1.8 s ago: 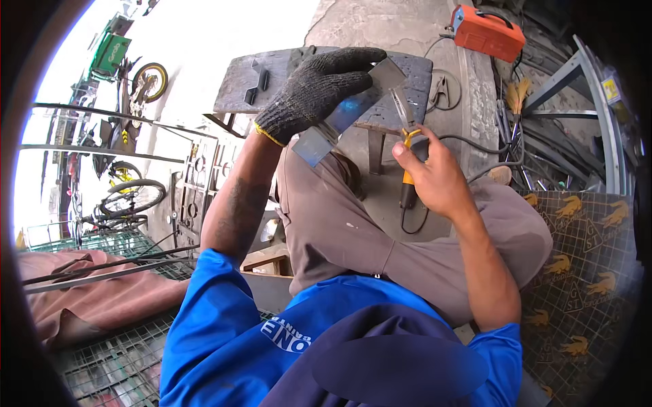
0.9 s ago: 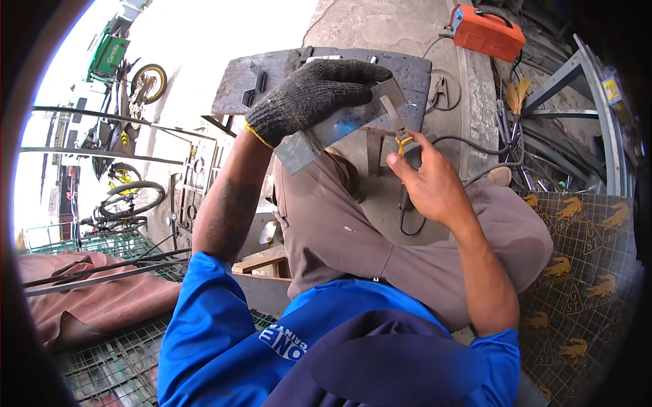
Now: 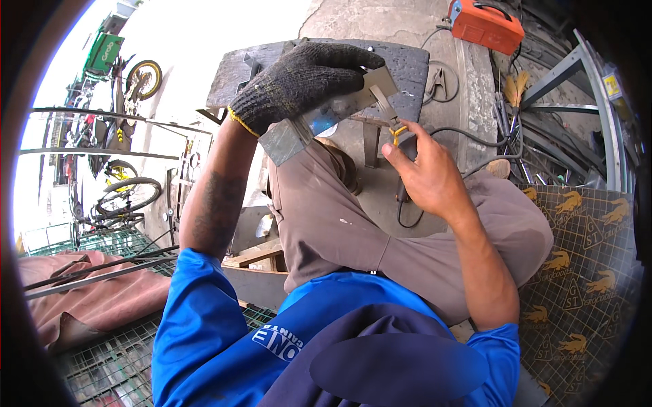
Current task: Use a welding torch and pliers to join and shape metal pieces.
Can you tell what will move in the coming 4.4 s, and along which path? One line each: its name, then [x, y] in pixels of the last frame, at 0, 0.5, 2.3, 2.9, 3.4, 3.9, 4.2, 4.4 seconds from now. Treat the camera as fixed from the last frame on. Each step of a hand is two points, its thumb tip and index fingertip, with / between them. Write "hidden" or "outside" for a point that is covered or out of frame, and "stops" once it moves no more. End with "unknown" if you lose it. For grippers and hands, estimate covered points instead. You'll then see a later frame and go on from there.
left hand: [360, 86]/[374, 65] [356, 85]/[374, 71] [365, 103]/[370, 108] [359, 100]/[367, 106] [352, 94]/[358, 100] [354, 103]/[358, 109] [352, 86]/[352, 94] [335, 70]/[342, 77]
right hand: [389, 146]/[400, 126] [388, 147]/[399, 128] [374, 153]/[378, 160] [374, 154]/[382, 157] [374, 156]/[377, 163] [374, 150]/[378, 151] [374, 146]/[385, 145] [376, 140]/[387, 138]

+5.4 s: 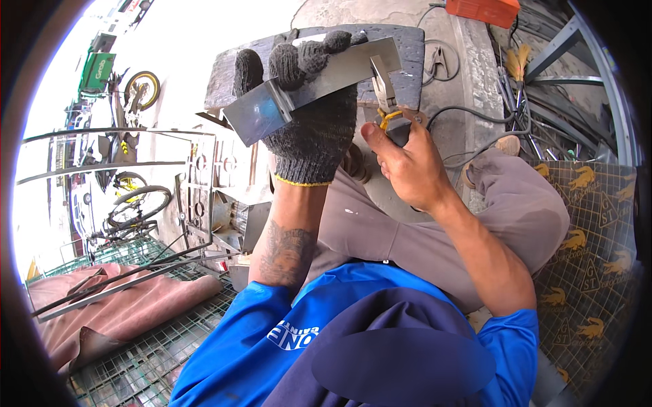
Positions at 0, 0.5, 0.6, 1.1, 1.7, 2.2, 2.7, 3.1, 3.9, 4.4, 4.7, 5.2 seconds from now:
bent sheet metal strip: [314, 86] [299, 94] [296, 95] [293, 90] [302, 100] [332, 87] [443, 89] [340, 56] [280, 66] [292, 75] [313, 80] [321, 85]
yellow and black pliers: [390, 116] [384, 126] [382, 128] [377, 132] [372, 142] [372, 141] [371, 135] [370, 131] [375, 130] [355, 147] [353, 141] [362, 131]
left hand: [305, 74]/[332, 57] [341, 112]/[331, 92] [337, 109]/[326, 86] [332, 113]/[323, 89] [322, 129]/[310, 113] [348, 122]/[343, 100] [406, 84]/[409, 68] [330, 43]/[322, 36] [210, 62]/[243, 34] [242, 90]/[249, 71] [314, 159]/[291, 158] [331, 162]/[304, 148]
right hand: [365, 129]/[368, 127] [353, 141]/[345, 139] [351, 142]/[345, 144] [347, 144]/[358, 171] [341, 159]/[345, 164] [343, 154]/[341, 158] [346, 153]/[347, 147] [355, 151]/[360, 157] [361, 147]/[367, 144] [350, 157]/[314, 162] [345, 152]/[308, 157] [354, 141]/[318, 146]

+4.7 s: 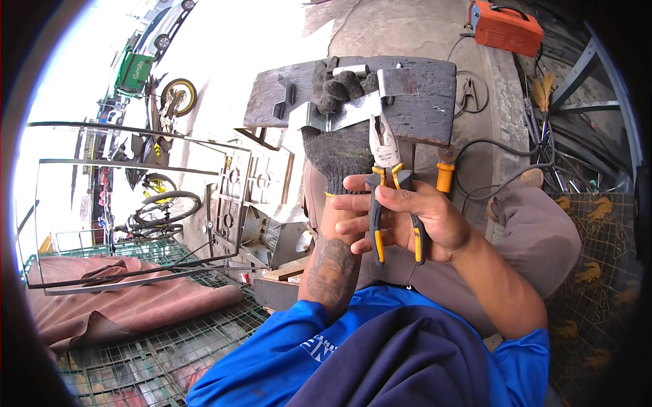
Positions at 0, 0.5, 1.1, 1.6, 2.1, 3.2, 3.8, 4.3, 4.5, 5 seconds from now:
bent sheet metal strip: [351, 112] [359, 118] [366, 113] [370, 112] [396, 92] [359, 184] [331, 179] [342, 182] [337, 185] [337, 225]
yellow and black pliers: [389, 176] [397, 168] [413, 173] [417, 179] [454, 179] [436, 221] [404, 230] [397, 235] [395, 240] [387, 251]
left hand: [349, 187]/[328, 185] [365, 192]/[342, 178] [361, 163]/[339, 151] [370, 231]/[353, 210] [409, 192]/[403, 172] [345, 190]/[393, 154] [350, 178]/[379, 155] [355, 183]/[367, 172] [345, 240]/[358, 182] [344, 273]/[335, 200]
right hand: [382, 187]/[346, 188] [390, 177]/[356, 178] [412, 182]/[368, 182] [416, 183]/[383, 196] [454, 189]/[430, 206] [458, 243]/[406, 264] [393, 249]/[389, 260] [379, 250]/[377, 263] [370, 260]/[376, 268] [359, 263]/[365, 254]

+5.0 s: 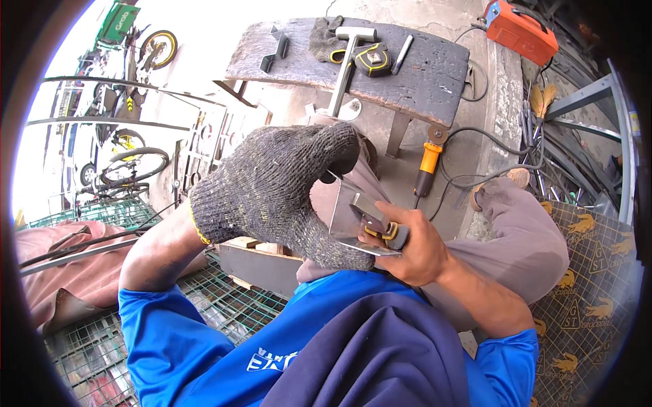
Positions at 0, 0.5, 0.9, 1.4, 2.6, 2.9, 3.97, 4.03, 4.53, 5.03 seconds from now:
bent sheet metal strip: [341, 198] [342, 195] [351, 182] [338, 136] [360, 125] [360, 116] [362, 132] [361, 131] [359, 135] [354, 124]
yellow and black pliers: [388, 232] [386, 213] [391, 199] [408, 169] [450, 126] [453, 117] [433, 121] [433, 124] [424, 134] [434, 136]
left hand: [347, 256]/[340, 168] [344, 244]/[337, 167] [365, 222]/[347, 160] [302, 78]/[363, 119] [315, 73]/[386, 83] [340, 89]/[372, 91] [369, 137]/[371, 99] [367, 124]/[367, 98] [367, 127]/[369, 140] [339, 101]/[364, 99]
right hand: [357, 243]/[362, 232] [362, 222]/[376, 211] [370, 204]/[383, 196] [387, 190]/[393, 186] [436, 148]/[449, 128] [459, 145]/[478, 124] [447, 151]/[453, 127] [446, 148]/[453, 121] [435, 155]/[438, 120] [449, 156]/[445, 115]

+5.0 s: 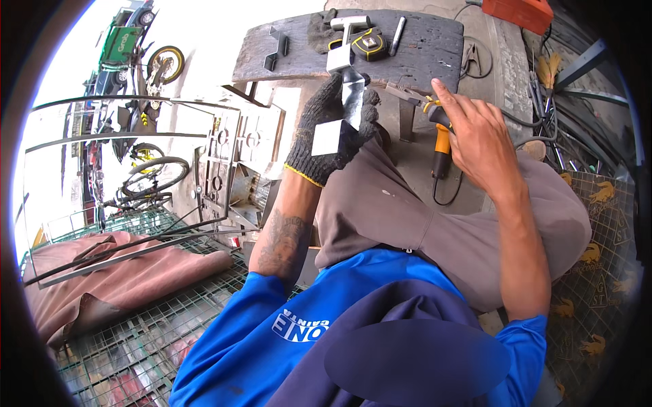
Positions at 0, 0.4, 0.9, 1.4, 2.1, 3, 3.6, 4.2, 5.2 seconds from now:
bent sheet metal strip: [351, 105] [336, 118] [336, 121] [346, 101] [351, 44] [370, 63] [365, 61] [363, 70] [375, 75]
yellow and black pliers: [432, 107] [435, 97] [443, 84] [447, 76] [412, 109] [405, 113] [403, 115] [406, 126] [407, 129]
left hand: [333, 85]/[358, 80] [287, 86]/[345, 81] [290, 78]/[357, 81] [325, 69]/[356, 70] [354, 72]/[323, 31] [381, 95]/[341, 55] [378, 97]/[337, 56] [378, 109]/[352, 55] [379, 114]/[361, 56]
right hand: [451, 125]/[439, 83] [429, 118]/[428, 113] [439, 95]/[451, 87] [450, 87]/[441, 91] [425, 128]/[409, 115] [404, 130]/[402, 136] [401, 134]/[405, 138] [398, 148]/[399, 148] [389, 148]/[398, 163]

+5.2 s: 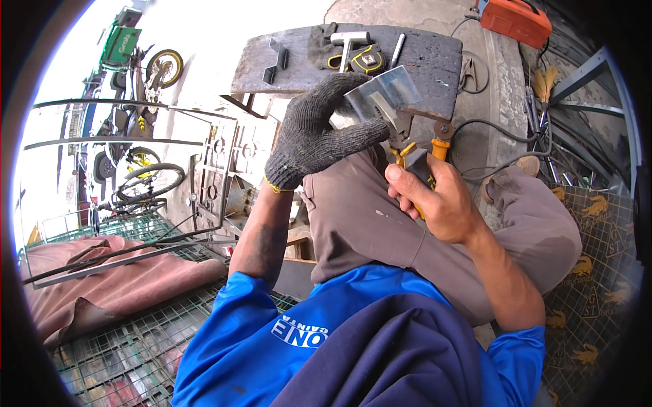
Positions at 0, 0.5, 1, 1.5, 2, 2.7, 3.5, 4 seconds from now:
bent sheet metal strip: [379, 99] [386, 100] [392, 97] [365, 101] [361, 111] [343, 113] [363, 125] [381, 123]
yellow and black pliers: [407, 154] [411, 154] [408, 142] [404, 139] [455, 100] [460, 107] [433, 78] [423, 84]
left hand: [381, 137]/[365, 78] [386, 128]/[375, 68] [384, 124]/[374, 77] [379, 111]/[376, 74] [347, 73]/[373, 98] [343, 71]/[370, 97] [352, 106]/[367, 102] [369, 101]/[383, 94]
right hand: [390, 172]/[396, 185] [391, 169]/[394, 172] [390, 156]/[395, 163] [401, 149]/[389, 159] [442, 118]/[448, 109] [448, 123]/[460, 103] [432, 93]/[438, 66] [366, 163]/[393, 74]

